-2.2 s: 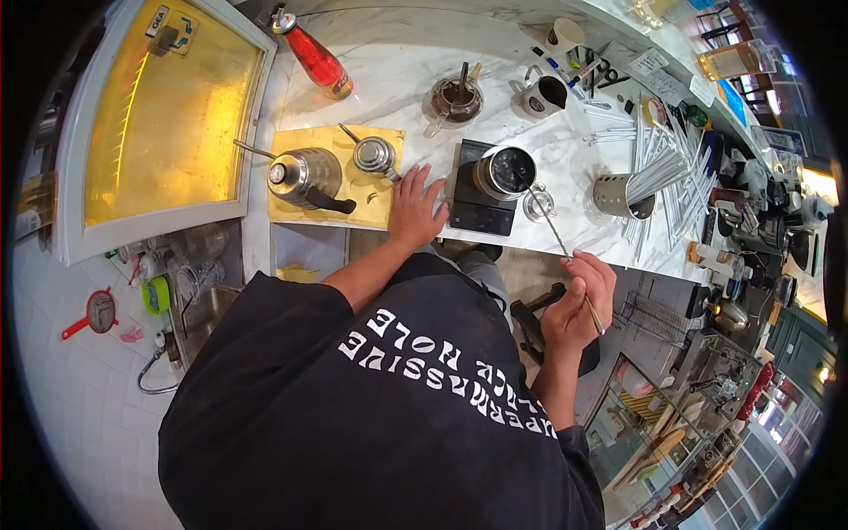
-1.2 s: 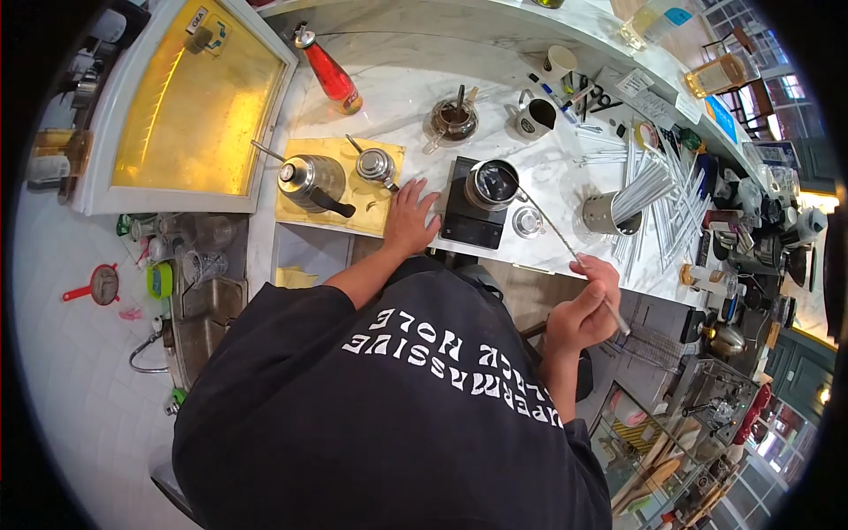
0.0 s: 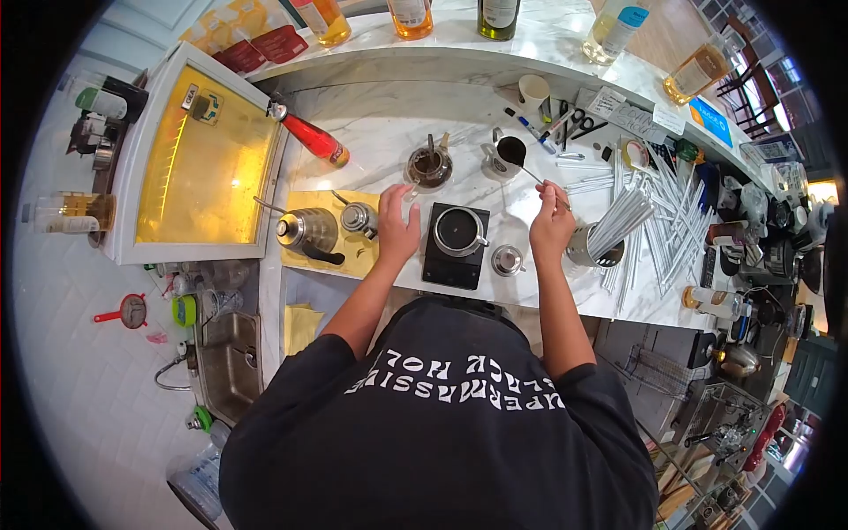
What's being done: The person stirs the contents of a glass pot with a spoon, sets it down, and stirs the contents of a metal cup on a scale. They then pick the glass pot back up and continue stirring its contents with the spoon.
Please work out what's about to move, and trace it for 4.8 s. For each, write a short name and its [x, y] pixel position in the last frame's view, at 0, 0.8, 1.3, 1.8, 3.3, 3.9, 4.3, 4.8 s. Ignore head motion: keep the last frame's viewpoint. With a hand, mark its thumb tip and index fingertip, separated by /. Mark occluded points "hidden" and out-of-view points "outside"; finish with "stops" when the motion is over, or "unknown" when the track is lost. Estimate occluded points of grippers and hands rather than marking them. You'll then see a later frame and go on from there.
round glass teapot with brown powder: [429, 166] [429, 170] [411, 164] [394, 238] [414, 252] [414, 245] [401, 241] [391, 237]
metal tablespoon: [431, 148] [431, 148] [420, 143] [424, 246] [441, 285] [468, 280] [506, 250] [505, 233]
left hand: [415, 207]/[410, 188] [426, 183]/[420, 196] [396, 174]/[398, 196] [378, 267]/[382, 281] [388, 289]/[397, 288] [398, 275]/[403, 281] [388, 266]/[389, 283] [378, 262]/[384, 274]
right hand: [549, 188]/[545, 182] [515, 239]/[513, 231] [518, 263]/[508, 247] [408, 271]/[419, 240] [449, 298]/[446, 279] [492, 298]/[484, 279] [518, 271]/[514, 255] [507, 259]/[505, 242]

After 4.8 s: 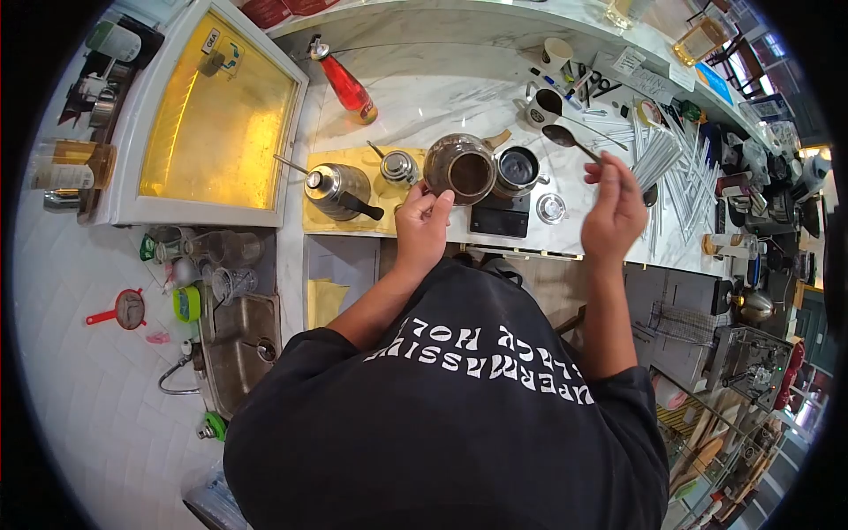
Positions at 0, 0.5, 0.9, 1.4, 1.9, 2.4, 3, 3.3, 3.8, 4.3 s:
round glass teapot with brown powder: [461, 168] [493, 168] [484, 174] [495, 171] [471, 160] [458, 158] [487, 170] [488, 178] [484, 176] [462, 167]
metal tablespoon: [588, 152] [533, 196] [516, 205] [536, 199] [580, 169] [566, 161] [517, 200] [516, 210] [538, 205] [541, 177]
left hand: [450, 194]/[452, 210] [472, 201]/[471, 224] [464, 212]/[464, 225] [475, 209]/[477, 218] [460, 190]/[464, 202] [450, 186]/[456, 199] [468, 209]/[473, 216] [468, 218]/[471, 224] [467, 214]/[469, 221] [450, 196]/[459, 208]
right hand: [603, 170]/[598, 155] [554, 211]/[550, 196] [522, 219]/[521, 205] [548, 206]/[544, 193] [607, 179]/[594, 169] [569, 179]/[568, 165] [527, 215]/[527, 201] [524, 219]/[523, 206] [567, 214]/[554, 201] [560, 191]/[562, 181]

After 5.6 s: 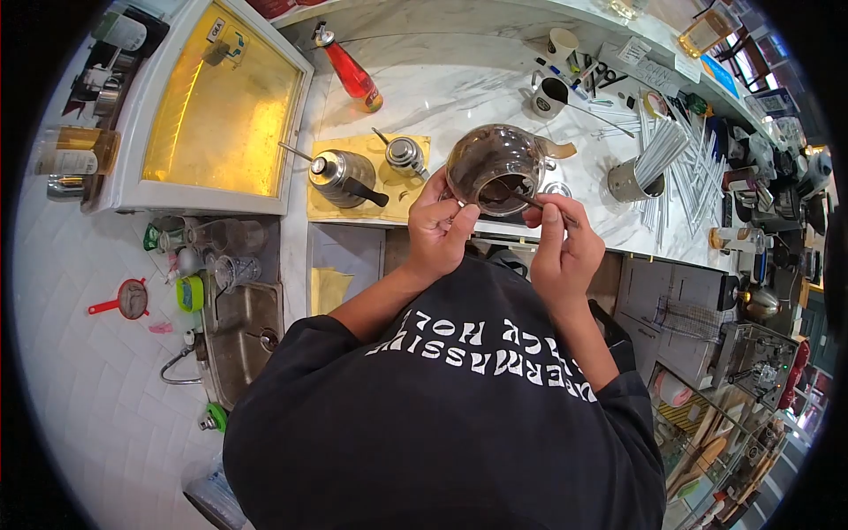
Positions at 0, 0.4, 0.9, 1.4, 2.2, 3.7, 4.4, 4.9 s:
round glass teapot with brown powder: [494, 170] [501, 177] [502, 179] [488, 161] [475, 136] [520, 134] [474, 123] [476, 130]
metal tablespoon: [530, 200] [541, 207] [541, 207] [568, 185] [567, 146] [568, 149] [586, 120] [555, 136]
left hand: [475, 211]/[479, 208] [480, 212]/[479, 229] [482, 217]/[484, 219] [476, 195]/[474, 210] [470, 167]/[474, 178] [516, 175]/[520, 166] [477, 156]/[485, 162] [478, 163]/[486, 167]
right hand: [542, 207]/[539, 196] [556, 208]/[545, 199] [566, 207]/[551, 197] [602, 189]/[584, 179] [581, 159]/[576, 147] [582, 149]/[572, 143] [615, 117]/[597, 115] [565, 144]/[559, 134]

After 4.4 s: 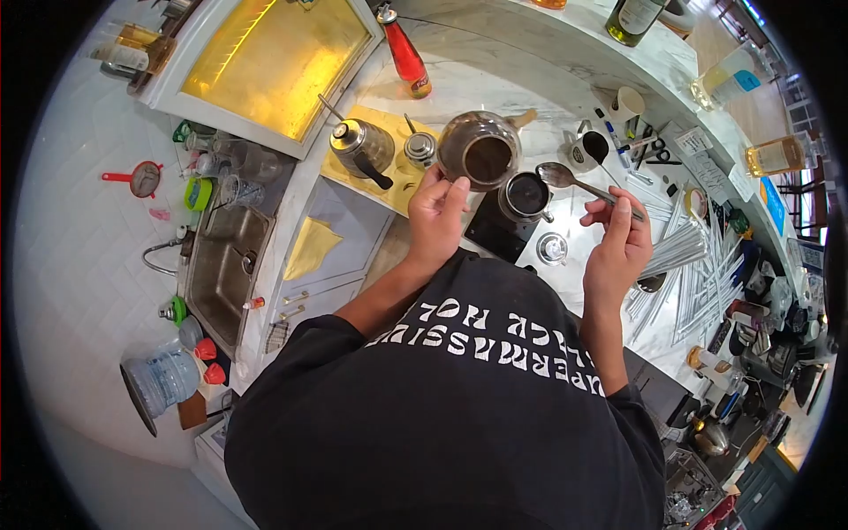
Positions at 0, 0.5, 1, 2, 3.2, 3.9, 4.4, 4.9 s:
round glass teapot with brown powder: [478, 150] [478, 157] [500, 167] [515, 187] [492, 164] [491, 165] [517, 187] [519, 189]
metal tablespoon: [591, 189] [557, 192] [569, 207] [544, 221] [592, 197] [597, 206] [551, 224] [546, 227]
left hand: [466, 182]/[475, 191] [465, 189]/[474, 195] [479, 202]/[482, 212] [488, 224]/[493, 230] [477, 191]/[485, 201] [475, 193]/[482, 204] [487, 222]/[491, 231] [491, 225]/[490, 236]
right hand: [621, 199]/[606, 189] [564, 204]/[562, 192] [591, 223]/[587, 208] [556, 230]/[553, 221] [623, 204]/[607, 194] [619, 223]/[613, 208] [560, 234]/[562, 228] [557, 234]/[556, 229]

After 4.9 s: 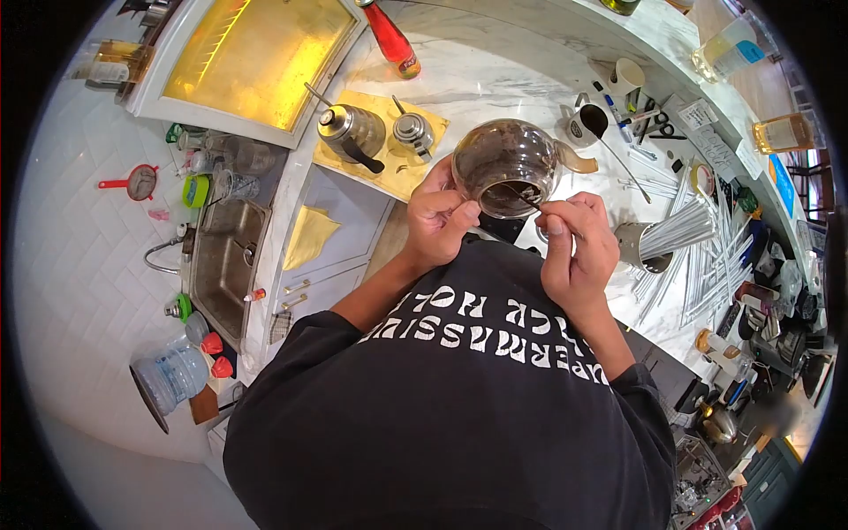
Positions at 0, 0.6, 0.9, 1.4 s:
round glass teapot with brown powder: [506, 166] [513, 163] [506, 157] [482, 140]
metal tablespoon: [534, 205] [554, 186] [559, 179] [577, 181]
left hand: [477, 205]/[478, 217] [489, 196]/[489, 204] [485, 190]/[482, 203] [470, 169]/[473, 185]
right hand: [547, 212]/[545, 207] [585, 183]/[568, 176] [599, 181]/[582, 174] [596, 189]/[588, 181]

